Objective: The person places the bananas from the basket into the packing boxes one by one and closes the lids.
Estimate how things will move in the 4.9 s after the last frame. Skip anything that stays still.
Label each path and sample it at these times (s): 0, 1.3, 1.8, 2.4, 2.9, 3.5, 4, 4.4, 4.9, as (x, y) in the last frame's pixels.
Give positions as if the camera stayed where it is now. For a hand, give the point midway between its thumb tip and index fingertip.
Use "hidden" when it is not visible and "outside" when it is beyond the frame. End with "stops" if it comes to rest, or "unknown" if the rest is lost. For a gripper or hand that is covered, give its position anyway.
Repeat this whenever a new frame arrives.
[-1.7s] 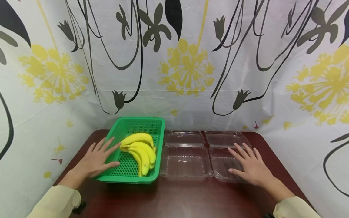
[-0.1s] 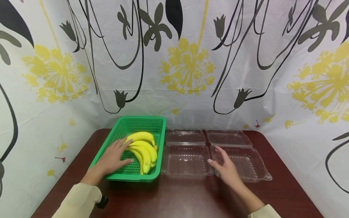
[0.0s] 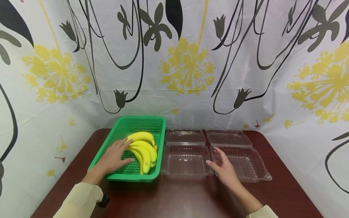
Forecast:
bunch of yellow bananas: (145, 154) (142, 156) (141, 157) (140, 153) (140, 140) (145, 134) (160, 135) (173, 136) (185, 145)
left hand: (136, 150) (131, 154) (130, 154) (127, 150) (126, 140) (131, 135) (146, 135) (159, 137) (172, 144)
right hand: (213, 154) (207, 159) (205, 163) (206, 166) stops

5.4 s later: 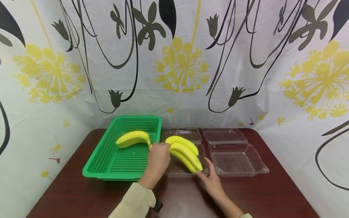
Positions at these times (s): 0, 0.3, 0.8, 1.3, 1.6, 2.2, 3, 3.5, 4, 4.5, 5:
left hand: (170, 150) (172, 154) (171, 161) (171, 166) (173, 162) (171, 157) (169, 159) (169, 160) (170, 162) (172, 165) (172, 165)
right hand: (203, 164) (204, 164) (204, 164) (205, 164) (205, 164) (210, 157) (208, 154) (210, 137) (209, 133) (212, 132) (214, 132)

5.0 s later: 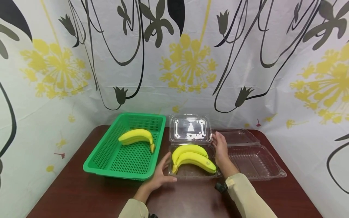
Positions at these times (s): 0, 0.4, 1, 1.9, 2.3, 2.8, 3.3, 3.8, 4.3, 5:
left hand: (176, 165) (175, 163) (176, 162) (174, 160) (172, 159) (172, 159) (174, 160) (172, 157) stops
right hand: (220, 133) (221, 130) (224, 127) (225, 132) (223, 137) (218, 144) (216, 150) (217, 156) (216, 158) (216, 159)

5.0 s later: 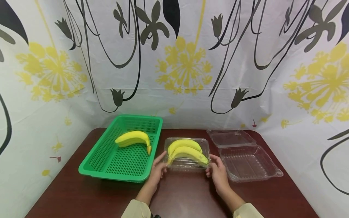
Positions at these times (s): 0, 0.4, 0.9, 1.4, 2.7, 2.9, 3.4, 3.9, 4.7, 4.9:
clear plastic clamshell box: (187, 154) (187, 153) (187, 153) (187, 153) (186, 150) (186, 149) (185, 147) (184, 145) stops
left hand: (169, 158) (170, 158) (170, 158) (170, 157) (169, 155) (169, 154) (168, 152) (167, 151) (172, 153) (174, 152)
right hand: (213, 160) (213, 159) (213, 159) (213, 158) (212, 154) (212, 153) (210, 151) (210, 148) (208, 148) (208, 146)

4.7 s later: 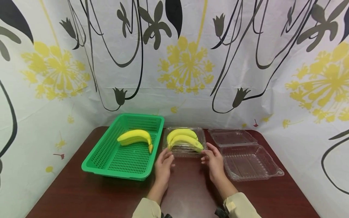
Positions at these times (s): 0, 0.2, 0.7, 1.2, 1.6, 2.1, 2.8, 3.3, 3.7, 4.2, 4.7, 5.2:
clear plastic clamshell box: (244, 155) (244, 155) (244, 155) (244, 155) (244, 155) (244, 155) (244, 155) (244, 155) (241, 156) (239, 156) (237, 157) (235, 157)
left hand: (173, 152) (175, 151) (172, 142) (155, 137) (147, 135) (142, 126) (139, 122) (140, 124) (141, 129) (137, 135) (135, 139) (132, 140)
right hand: (209, 147) (209, 145) (216, 139) (224, 139) (229, 139) (238, 138) (249, 137) (256, 142) (259, 147) (262, 152) stops

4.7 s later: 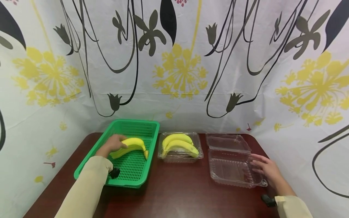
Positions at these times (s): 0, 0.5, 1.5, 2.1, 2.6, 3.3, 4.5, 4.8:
bunch of yellow bananas: (130, 146) (128, 147) (132, 132) (139, 123) (152, 122) (170, 126) (191, 135) (198, 139)
clear plastic clamshell box: (232, 160) (230, 161) (224, 160) (224, 160) (224, 160) (223, 160) stops
left hand: (130, 144) (127, 145) (128, 135) (135, 130) (148, 130) (164, 133) (185, 140) (191, 143)
right hand: (255, 157) (254, 157) (250, 157) (249, 157) (249, 157) (248, 157) stops

